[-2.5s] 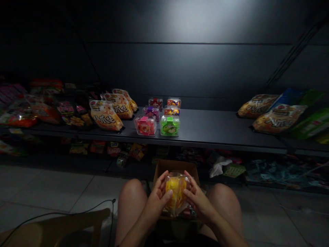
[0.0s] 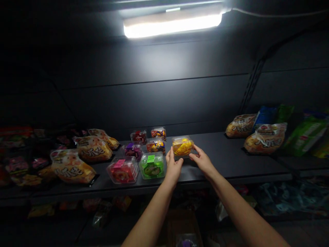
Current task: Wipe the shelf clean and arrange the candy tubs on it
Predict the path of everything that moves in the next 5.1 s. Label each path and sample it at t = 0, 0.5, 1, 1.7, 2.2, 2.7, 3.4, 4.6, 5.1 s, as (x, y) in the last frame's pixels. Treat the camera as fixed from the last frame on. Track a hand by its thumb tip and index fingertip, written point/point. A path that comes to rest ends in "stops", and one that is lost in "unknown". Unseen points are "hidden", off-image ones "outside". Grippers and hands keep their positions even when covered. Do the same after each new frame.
clear tub of yellow candy: (182, 147) (178, 134) stops
clear tub of yellow candy: hidden hidden hidden outside outside outside outside (187, 162) (180, 145)
left hand: (182, 158)/(172, 147) (181, 139)/(170, 135) (186, 139)/(179, 134) outside outside outside outside (186, 177)/(175, 162) (184, 152)/(169, 147)

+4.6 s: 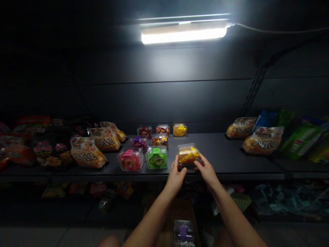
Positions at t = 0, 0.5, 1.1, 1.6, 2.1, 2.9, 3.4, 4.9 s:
clear tub of yellow candy: (188, 156) (183, 141) stops
clear tub of yellow candy: outside outside outside outside outside (160, 238) (181, 199) (184, 157)
left hand: (187, 167)/(178, 155) (186, 148)/(172, 142) (184, 191)/(185, 177) outside/(146, 234) outside/(147, 239) (142, 242)/(147, 227) (169, 217)/(165, 197) (181, 171)/(173, 158)
right hand: (195, 161)/(196, 152) (185, 148)/(189, 140) (185, 152)/(189, 143) (174, 201)/(170, 192) outside (175, 226)/(173, 208) (191, 206)/(192, 191) (193, 146)/(190, 145)

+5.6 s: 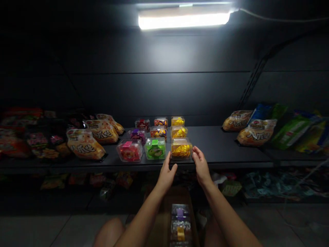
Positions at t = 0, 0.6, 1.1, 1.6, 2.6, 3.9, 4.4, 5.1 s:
clear tub of purple candy: (180, 212) (180, 212) (176, 211) (176, 208) (176, 192) (212, 146) (202, 134) (194, 122)
left hand: (176, 164)/(170, 152) (175, 224)/(172, 207) (175, 218)/(172, 202) unknown
right hand: (195, 155)/(195, 149) (183, 226)/(179, 219) (181, 223)/(176, 217) (182, 207)/(177, 200) (189, 198)/(190, 181) (219, 152)/(223, 144) (205, 138)/(208, 129) (196, 124)/(198, 118)

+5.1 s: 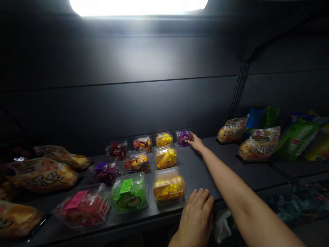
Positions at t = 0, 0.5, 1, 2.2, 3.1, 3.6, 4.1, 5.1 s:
clear tub of orange candy: outside outside outside outside (217, 192) (195, 158) (191, 153) (191, 153)
left hand: (208, 216)/(216, 199) outside outside outside (222, 235)/(202, 197) (206, 174)/(184, 162) (208, 174)/(187, 160) outside
right hand: (187, 141)/(188, 133) (210, 188)/(210, 173) outside outside (233, 207)/(229, 185) (203, 164)/(202, 153) (198, 161)/(200, 150) outside

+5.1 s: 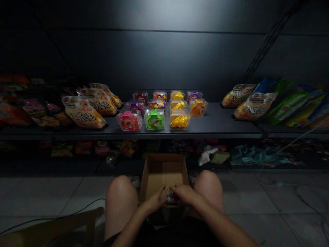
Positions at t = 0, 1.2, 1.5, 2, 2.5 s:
clear tub of dark red candy: (171, 196) (183, 163) (207, 141) (211, 118) (208, 116)
left hand: (168, 200)/(168, 185) (172, 164)/(169, 160) (195, 153)/(188, 140) (206, 131)/(197, 119) (203, 131)/(196, 119)
right hand: (177, 202)/(171, 193) (191, 165)/(190, 156) (213, 147)/(211, 140) (213, 124)/(217, 116) (209, 124)/(212, 117)

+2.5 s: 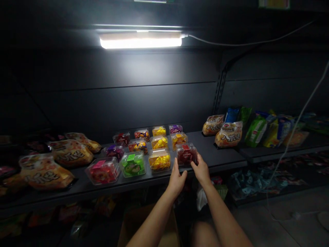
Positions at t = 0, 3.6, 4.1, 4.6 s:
bunch of six assorted candy tubs: (124, 154) (114, 205) outside (144, 246)
left hand: (186, 171)/(177, 157) (83, 202)/(92, 191) (118, 239)/(128, 233) (133, 236)/(134, 218)
right hand: (192, 161)/(193, 152) (143, 177)/(146, 167) (164, 218)/(162, 209) (171, 206)/(173, 191)

